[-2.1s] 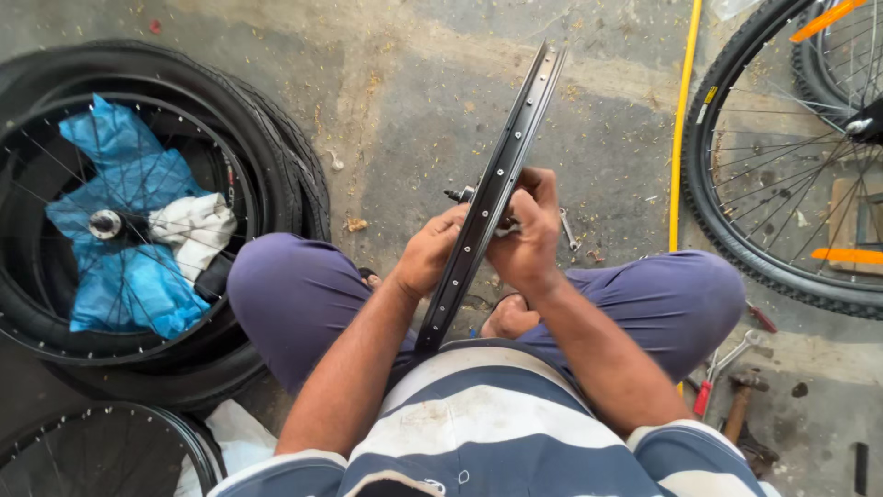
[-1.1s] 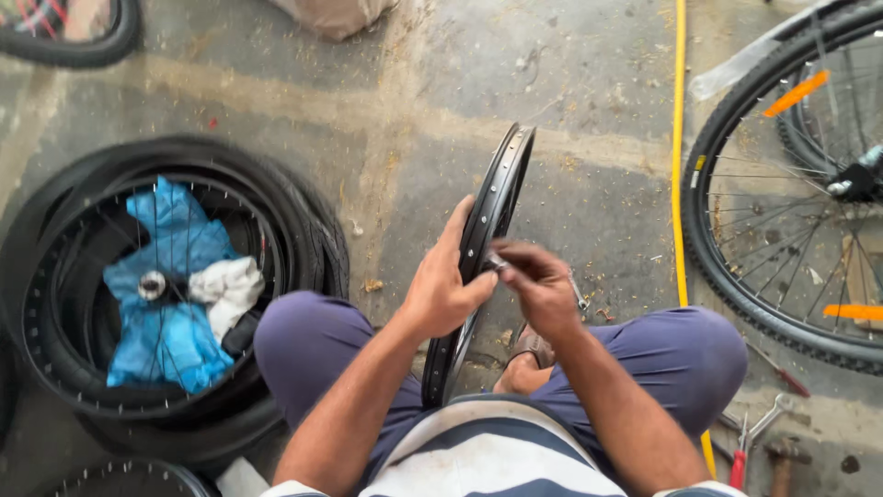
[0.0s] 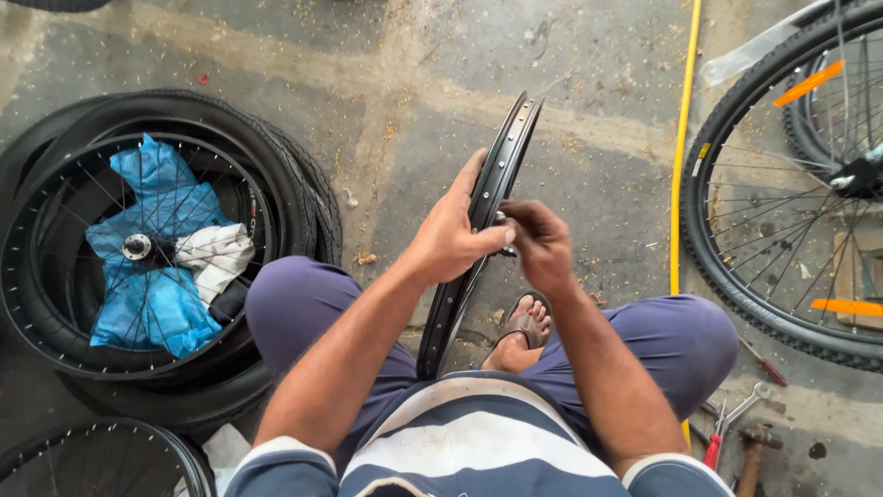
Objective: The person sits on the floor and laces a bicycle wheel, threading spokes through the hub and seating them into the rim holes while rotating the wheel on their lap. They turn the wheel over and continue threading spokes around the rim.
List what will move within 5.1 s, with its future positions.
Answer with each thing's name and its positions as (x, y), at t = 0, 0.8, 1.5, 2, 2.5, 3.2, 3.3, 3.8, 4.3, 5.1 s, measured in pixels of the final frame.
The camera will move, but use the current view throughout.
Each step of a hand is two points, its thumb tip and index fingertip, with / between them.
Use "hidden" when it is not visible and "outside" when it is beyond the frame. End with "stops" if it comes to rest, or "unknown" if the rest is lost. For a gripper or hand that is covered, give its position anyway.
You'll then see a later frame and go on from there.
black spoked bicycle wheel without tire: (483, 232) (497, 237) (496, 245) (500, 244) (507, 244) (502, 246) (503, 247) (479, 242) stops
small round metal spoke wrench: (502, 218) hidden hidden hidden hidden hidden hidden (499, 248) (503, 249) (509, 251)
left hand: (509, 232)/(479, 152) (502, 273)/(483, 196) (481, 249)/(497, 227) (498, 222)/(521, 235) (492, 237)/(517, 234) (490, 226)/(515, 236) (498, 219)/(522, 237) (472, 307)/(468, 229) (491, 300)/(459, 217) (465, 239)/(486, 242)
right hand: (506, 225)/(503, 212) (506, 235)/(505, 216) (495, 253)/(514, 218) (509, 259)/(513, 219) (495, 245)/(510, 215) (504, 253)/(510, 232) (506, 253)/(517, 235) (498, 267)/(506, 252) (478, 250)/(487, 219) (469, 247)/(475, 214)

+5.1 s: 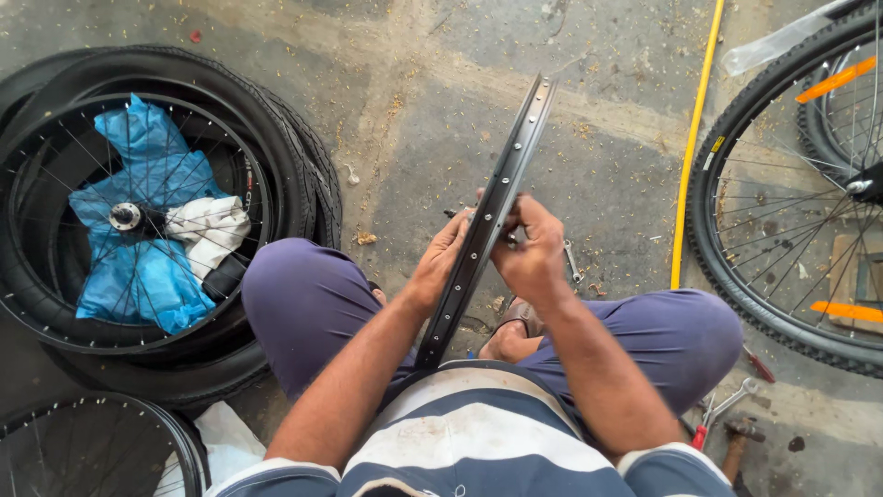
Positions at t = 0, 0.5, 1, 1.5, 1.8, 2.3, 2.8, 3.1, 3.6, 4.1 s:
black spoked bicycle wheel without tire: (487, 224) (486, 224) (482, 223) (487, 220) (493, 220) (507, 221) (506, 221) (510, 223) (516, 226) (504, 227)
small round metal spoke wrench: (517, 235) (525, 231) (531, 228) hidden hidden hidden hidden hidden (534, 243) hidden
left hand: (470, 220)/(491, 225) (471, 155)/(485, 142) (481, 271)/(457, 186) (475, 297)/(458, 215) (491, 291)/(476, 192) (520, 297)/(474, 197) (521, 298)/(462, 197) (521, 299)/(464, 198) (526, 300)/(469, 198) (514, 293)/(456, 195)
right hand: (475, 230)/(484, 195) (472, 234)/(484, 213) (538, 241)/(539, 229) (488, 255)/(487, 237) (500, 232)/(496, 204) (509, 240)/(517, 222) (490, 238)/(497, 210) (505, 248)/(509, 223) (497, 235)/(521, 207) (504, 252)/(489, 216)

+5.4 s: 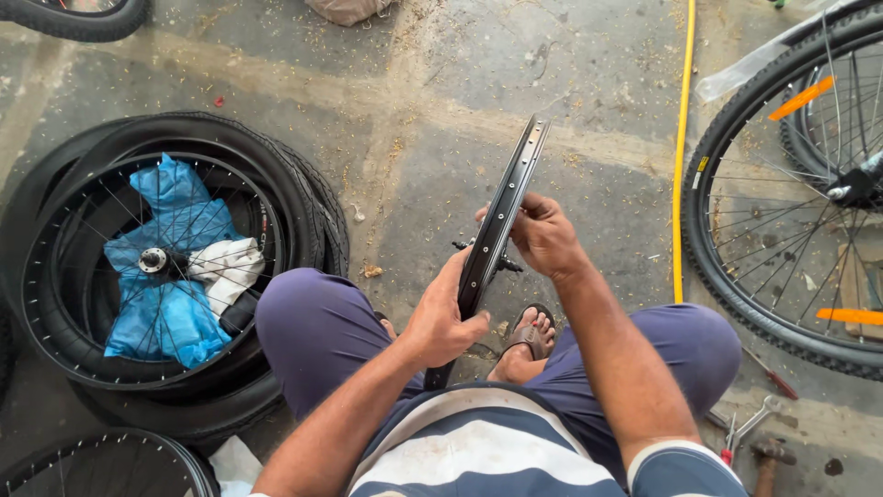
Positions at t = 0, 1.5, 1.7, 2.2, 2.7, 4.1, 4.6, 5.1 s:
left hand: (484, 314)/(476, 243) (481, 269)/(499, 266) (475, 262)/(498, 261) (476, 203)/(481, 185) (492, 282)/(469, 195) (482, 323)/(458, 245) (484, 323)/(448, 240) (459, 258)/(488, 247)
right hand: (512, 207)/(500, 201) (487, 256)/(496, 242) (483, 273)/(488, 239) (489, 278)/(492, 257) (518, 270)/(514, 257) (498, 265)/(490, 241) (497, 245)/(482, 233) (496, 261)/(501, 240)

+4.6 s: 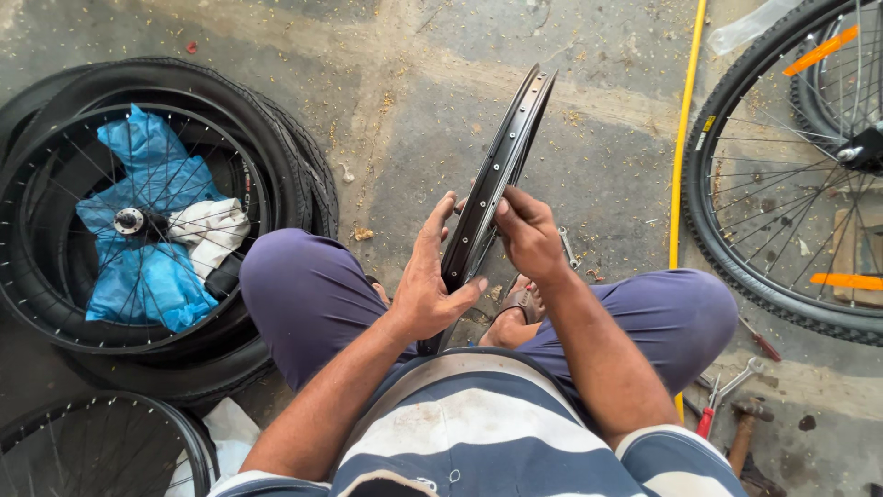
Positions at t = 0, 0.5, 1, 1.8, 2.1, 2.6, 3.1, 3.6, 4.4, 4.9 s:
black spoked bicycle wheel without tire: (487, 217) (489, 218) (489, 215) (484, 215) (487, 213) (492, 216) (493, 213) (492, 216) (509, 207) (507, 215)
left hand: (481, 284)/(444, 197) (455, 216)/(485, 206) (470, 182)/(491, 185) (502, 247)/(479, 161) (502, 253)/(482, 163) (485, 290)/(470, 203) (497, 283)/(460, 195) (503, 270)/(456, 184) (466, 260)/(458, 184) (492, 269)/(478, 188)
right hand: (495, 203)/(479, 190) (494, 220)/(500, 197) (503, 228)/(503, 211) (490, 238)/(489, 218) (497, 234)/(499, 216) (507, 209)/(502, 193) (489, 211)/(506, 208) (481, 214)/(489, 199) (482, 225)/(480, 204) (485, 226)/(484, 195)

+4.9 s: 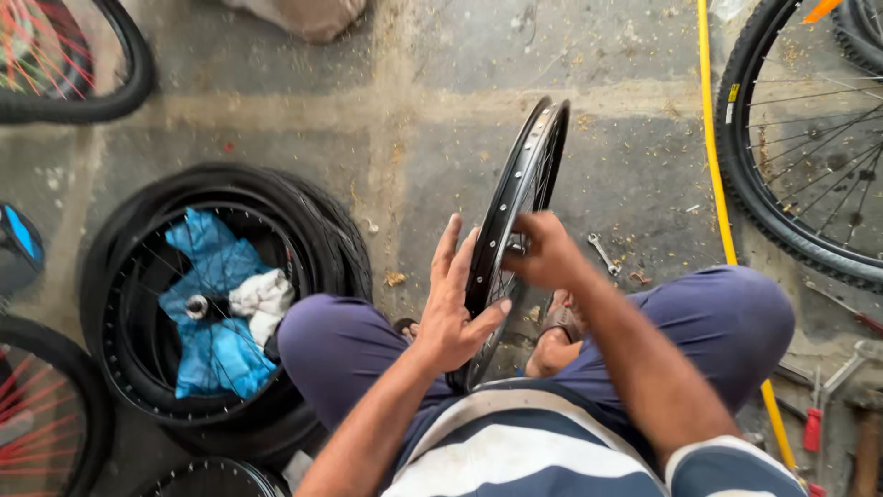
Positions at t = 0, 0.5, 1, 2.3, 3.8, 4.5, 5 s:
left hand: (504, 304)/(471, 228) (507, 308)/(471, 233) (525, 274)/(476, 186) (514, 326)/(478, 250) (505, 245)/(531, 242) (519, 232)/(543, 247) (502, 324)/(497, 246)
right hand: (494, 259)/(486, 229) (512, 273)/(485, 239) (509, 258)/(515, 237) (509, 259)/(519, 244) (517, 239)/(526, 222) (535, 268)/(526, 225) (534, 249)/(544, 216)

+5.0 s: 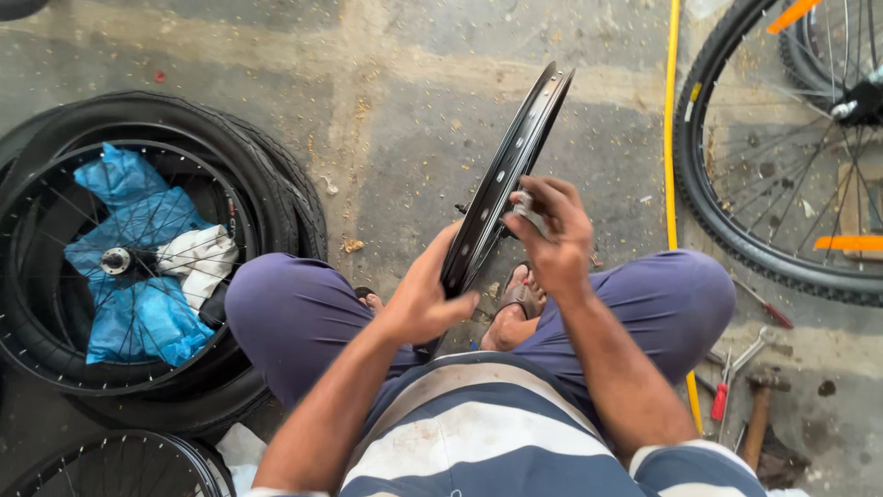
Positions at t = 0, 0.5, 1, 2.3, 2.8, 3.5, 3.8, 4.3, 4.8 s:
black spoked bicycle wheel without tire: (493, 217) (490, 220) (482, 218) (485, 219) (487, 221) (485, 221) (483, 216) (454, 202) (477, 198)
small round metal spoke wrench: (521, 203) hidden hidden (515, 217) (512, 224) (511, 216) (515, 222) (533, 187) hidden
left hand: (475, 295)/(475, 216) (497, 264)/(474, 169) (469, 198)/(489, 198) (465, 204)/(493, 205) (473, 213)/(493, 203) (464, 207)/(486, 200) (471, 185)/(495, 211) (451, 248)/(428, 184) (449, 174)/(446, 152)
right hand: (509, 222)/(524, 189) (497, 224)/(503, 187) (493, 224)/(498, 194) (471, 215)/(492, 184) (476, 206)/(496, 189) (466, 205)/(490, 187) (489, 227)/(497, 208) (544, 186)/(542, 176) (485, 178)/(478, 176)

